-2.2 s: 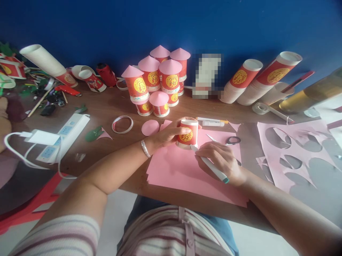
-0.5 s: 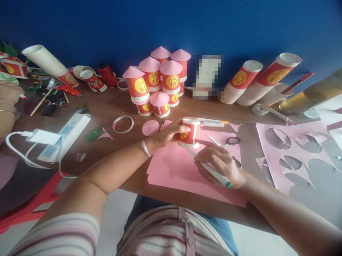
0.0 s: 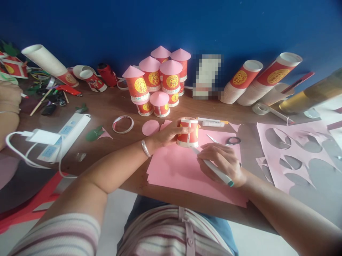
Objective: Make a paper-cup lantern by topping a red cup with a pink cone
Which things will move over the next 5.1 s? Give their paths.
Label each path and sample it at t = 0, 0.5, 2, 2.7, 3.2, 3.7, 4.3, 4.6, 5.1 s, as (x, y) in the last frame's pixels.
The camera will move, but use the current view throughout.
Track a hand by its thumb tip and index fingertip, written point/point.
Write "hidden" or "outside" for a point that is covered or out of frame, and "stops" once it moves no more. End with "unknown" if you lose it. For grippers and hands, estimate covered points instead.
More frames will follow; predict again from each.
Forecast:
white marker with green band: (215, 169) (215, 168) (214, 168) (214, 169) (213, 168) (213, 166) (214, 168) (215, 170) (210, 175)
right hand: (201, 156)/(197, 160) (202, 154)/(197, 158) (201, 153)/(198, 158) (201, 155)/(199, 161) (201, 153)/(197, 158) (200, 153)/(197, 156) (202, 153)/(196, 158) (202, 156)/(196, 162) (196, 163)/(193, 168)

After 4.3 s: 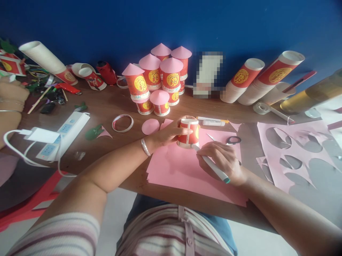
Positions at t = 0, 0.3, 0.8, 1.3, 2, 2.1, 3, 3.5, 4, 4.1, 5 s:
white marker with green band: (214, 167) (215, 170) (211, 174) (215, 169) (215, 168) (215, 168) (214, 170) (214, 168) (214, 166) (214, 165) (215, 172)
left hand: (194, 131)/(194, 128) (195, 131)/(198, 124) (195, 130)/(201, 122) (198, 129)/(200, 120) (195, 129)/(199, 121) (196, 129)/(199, 121) (198, 130)/(202, 122) (199, 130)/(202, 123) (200, 131)/(202, 126) (200, 131)/(202, 126) (197, 130)/(201, 120)
right hand: (202, 152)/(197, 158) (202, 155)/(196, 161) (197, 162)/(193, 167) (202, 154)/(198, 158) (202, 152)/(198, 157) (201, 152)/(197, 156) (202, 154)/(198, 160) (202, 152)/(197, 157) (200, 152)/(196, 154) (201, 151)/(197, 154) (200, 157)/(196, 161)

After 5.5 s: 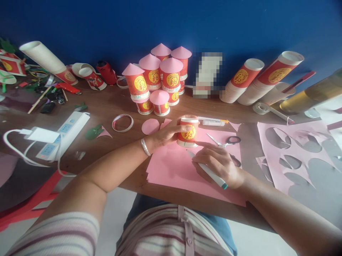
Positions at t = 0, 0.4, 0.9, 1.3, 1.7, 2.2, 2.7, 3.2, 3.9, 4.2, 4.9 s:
left hand: (194, 128)/(200, 120) (193, 125)/(199, 121) (196, 128)/(196, 127) stops
right hand: (197, 161)/(193, 165) (197, 161)/(193, 165) (201, 153)/(197, 158) (202, 152)/(198, 157) (202, 152)/(197, 157) (202, 154)/(197, 161) (202, 153)/(196, 158) stops

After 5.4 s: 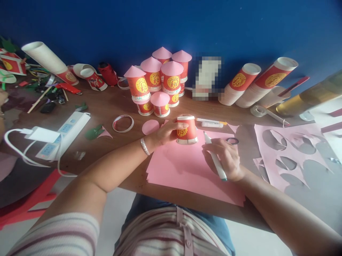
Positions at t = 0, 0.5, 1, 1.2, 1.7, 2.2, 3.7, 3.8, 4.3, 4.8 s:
white marker with green band: (215, 158) (215, 151) (207, 146) (206, 147) (206, 148) (205, 146) (202, 151) (202, 151) (208, 146) (217, 149)
left hand: (188, 125)/(194, 122) (184, 119)/(196, 118) (180, 121)/(194, 117) (184, 122)/(195, 117) (182, 117)/(190, 115) (177, 117)/(189, 113) (190, 129)/(196, 120) (191, 129)/(197, 123) (184, 124)/(194, 118) (183, 123)/(193, 115)
right hand: (205, 149)/(203, 148) (208, 141)/(202, 143) (197, 142)/(195, 142) (197, 142)/(195, 144) (201, 145)/(195, 146) (196, 143)/(196, 143) (197, 145)/(194, 147) (197, 145)/(194, 146) (200, 143)/(198, 141) (208, 137)/(205, 132)

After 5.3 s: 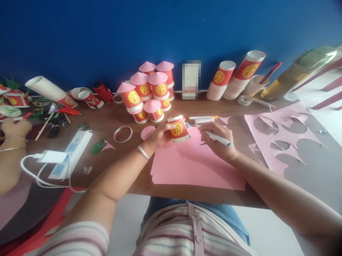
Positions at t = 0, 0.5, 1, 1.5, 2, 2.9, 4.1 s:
white marker with green band: (216, 137) (212, 143) (208, 138) (204, 143) (211, 151) (208, 150) (208, 152)
left hand: (175, 125)/(182, 114) (178, 126)/(182, 114) (176, 125)/(182, 115) (184, 127)/(188, 121) (184, 128)/(189, 125) (186, 128)/(190, 126) (187, 129)/(189, 125)
right hand: (202, 131)/(200, 131) (199, 139)/(194, 141) (197, 137)/(196, 138) (192, 144)/(193, 145) (197, 147)/(197, 148) (196, 146)/(194, 148) (196, 147)/(193, 149)

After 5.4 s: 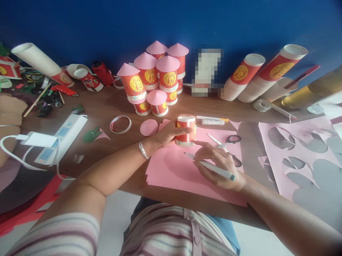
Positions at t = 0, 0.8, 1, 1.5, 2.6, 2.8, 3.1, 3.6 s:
white marker with green band: (212, 167) (217, 161) (216, 161) (219, 163) (223, 161) (221, 162) (217, 163) (219, 164)
right hand: (197, 160)/(197, 163) (204, 152)/(202, 155) (203, 151)/(201, 155) (204, 154)/(201, 157) (207, 150)/(205, 154) (205, 154)/(204, 156) (202, 156)/(201, 160) (202, 155)/(201, 158)

